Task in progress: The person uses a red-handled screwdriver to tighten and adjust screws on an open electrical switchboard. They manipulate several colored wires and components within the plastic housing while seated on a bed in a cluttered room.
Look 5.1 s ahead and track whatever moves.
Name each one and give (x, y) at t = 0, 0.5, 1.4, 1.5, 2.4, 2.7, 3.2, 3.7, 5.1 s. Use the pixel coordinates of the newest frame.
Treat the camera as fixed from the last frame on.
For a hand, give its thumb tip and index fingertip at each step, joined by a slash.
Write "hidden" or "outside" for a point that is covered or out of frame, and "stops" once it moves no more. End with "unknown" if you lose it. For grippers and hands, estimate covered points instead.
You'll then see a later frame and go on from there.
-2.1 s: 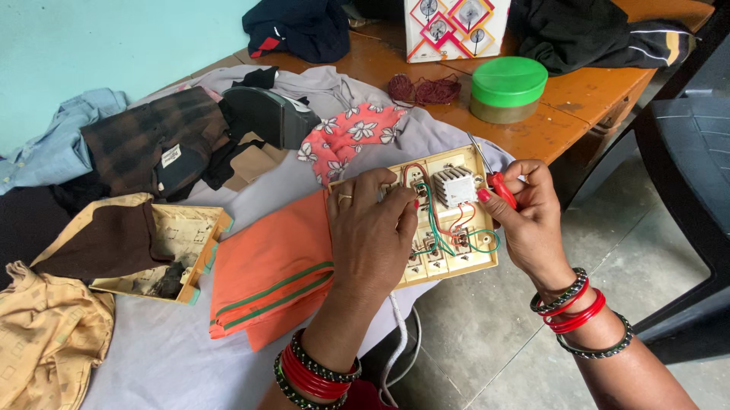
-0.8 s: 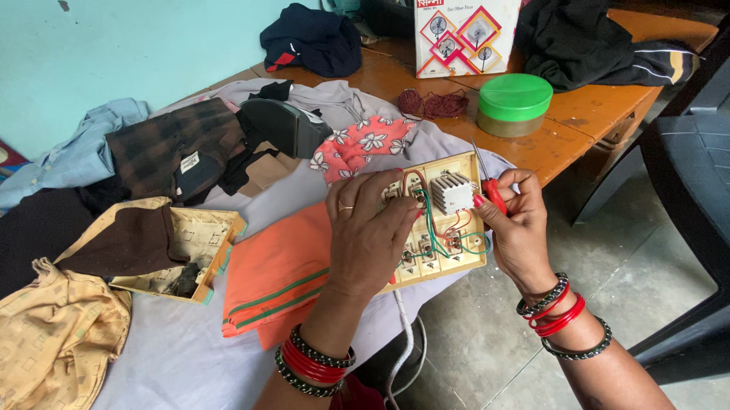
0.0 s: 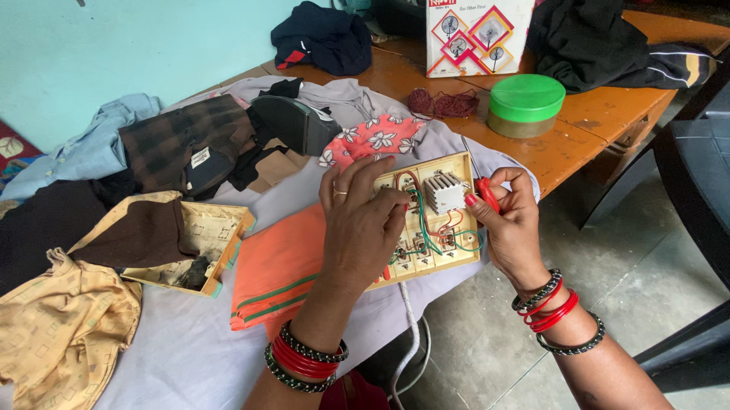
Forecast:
open cream switchboard with colored wires: (411, 222) (385, 225) (371, 215) (371, 219) (373, 220) (372, 221) (372, 221) (262, 244) (75, 360)
red-handled screwdriver: (481, 183) (451, 180) (440, 201) (429, 212) (417, 210) (420, 211) (420, 209) (292, 223) (19, 317)
left hand: (403, 207)/(404, 203) (377, 211)/(372, 187) (367, 199)/(357, 175) (365, 199)/(357, 177) (370, 199)/(361, 180) (361, 192)/(361, 179) (356, 194)/(360, 181) (243, 230)/(232, 205) (39, 361)/(31, 343)
right hand: (471, 197)/(491, 183) (440, 192)/(457, 176) (443, 215)/(440, 197) (435, 224)/(430, 206) (429, 226)/(416, 208) (429, 223)/(429, 212) (421, 219)/(425, 204) (293, 234)/(295, 208) (14, 331)/(11, 319)

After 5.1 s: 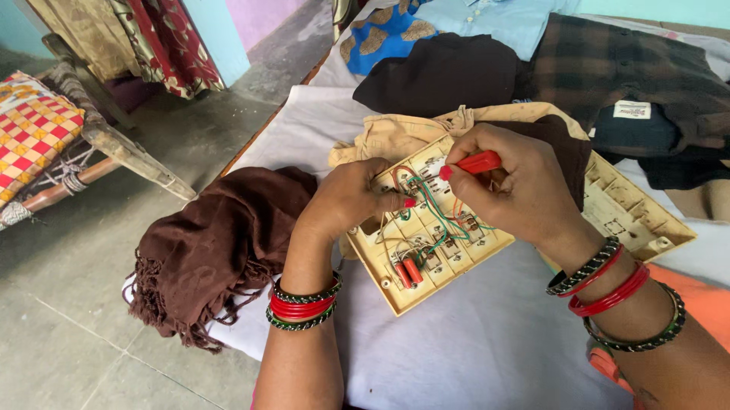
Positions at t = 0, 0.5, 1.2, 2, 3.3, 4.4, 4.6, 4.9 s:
open cream switchboard with colored wires: (424, 225) (403, 220) (389, 219) stops
red-handled screwdriver: (463, 167) (430, 167) (400, 164) (413, 162) (409, 167) stops
left hand: (409, 207)/(396, 183) (387, 203)/(373, 176) (372, 206)/(358, 179) stops
right hand: (450, 177)/(454, 164) (422, 178)/(420, 169) (395, 176)/(413, 159) (407, 175)/(413, 160) (407, 181)/(406, 166) stops

